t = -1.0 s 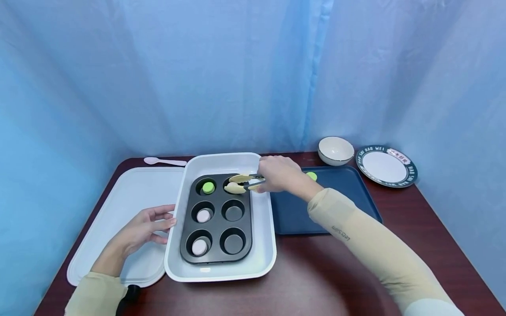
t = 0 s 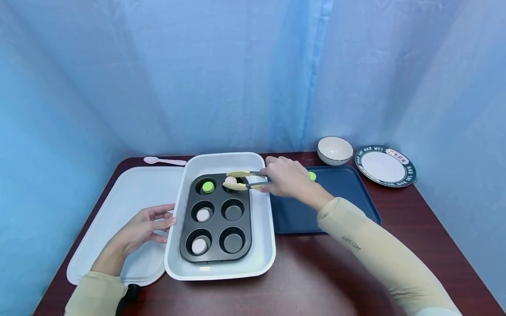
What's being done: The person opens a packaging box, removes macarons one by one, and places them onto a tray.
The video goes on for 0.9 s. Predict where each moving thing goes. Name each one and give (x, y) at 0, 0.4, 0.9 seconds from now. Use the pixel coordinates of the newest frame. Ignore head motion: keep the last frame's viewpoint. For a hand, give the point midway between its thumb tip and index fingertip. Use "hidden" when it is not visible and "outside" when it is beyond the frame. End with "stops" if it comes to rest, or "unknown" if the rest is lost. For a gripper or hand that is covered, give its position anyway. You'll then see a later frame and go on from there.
yellow-tipped metal tongs: (255, 180) (262, 169) hidden
pink macaron: (230, 182) (234, 168) hidden
right hand: (265, 184) (276, 173) unknown

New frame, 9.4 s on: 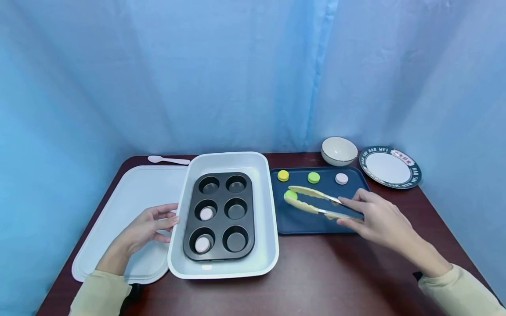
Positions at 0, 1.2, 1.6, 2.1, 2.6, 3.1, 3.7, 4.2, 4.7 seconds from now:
yellow-tipped metal tongs: (326, 204) (327, 218) (328, 217) (334, 219) (327, 212) (332, 204) (331, 205) (312, 195) (261, 193)
green macaron: (290, 196) (297, 211) (298, 214) (299, 210) (290, 205) (293, 197) (293, 197) (293, 197) hidden
right hand: (342, 210) (340, 223) (343, 222) (351, 223) (341, 215) (347, 210) (347, 209) (328, 200) (276, 196)

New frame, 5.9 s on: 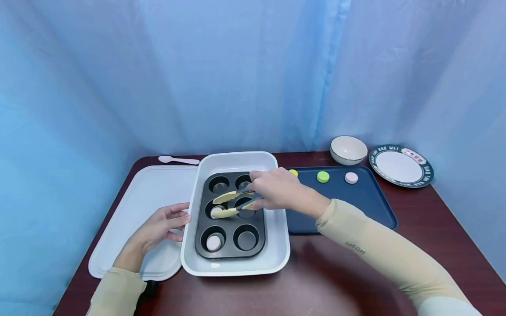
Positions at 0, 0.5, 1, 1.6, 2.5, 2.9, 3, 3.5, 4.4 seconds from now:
yellow-tipped metal tongs: (240, 201) (236, 202) (235, 201) (231, 199) (227, 198) (229, 199) (229, 199) (231, 200) (261, 188)
pink macaron: (216, 212) (216, 212) (216, 212) (216, 212) (216, 212) (216, 207) (215, 208) (215, 208) (226, 190)
right hand: (256, 202) (252, 203) (248, 201) (248, 200) (241, 191) (244, 193) (244, 195) (247, 201) (280, 193)

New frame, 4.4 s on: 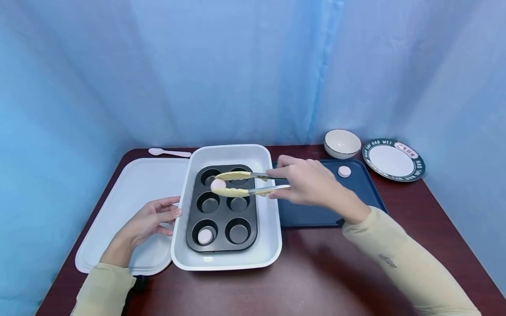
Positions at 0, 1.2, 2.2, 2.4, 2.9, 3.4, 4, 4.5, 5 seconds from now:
yellow-tipped metal tongs: (254, 183) (363, 192) (357, 203) (358, 201) (331, 194) (270, 212) (230, 220) (224, 219) (221, 217)
pink macaron: (218, 185) (328, 184) (321, 194) stops
right hand: (273, 188) (376, 200) (373, 209) (372, 207) (348, 200) (290, 212) (246, 217) (240, 215) (238, 214)

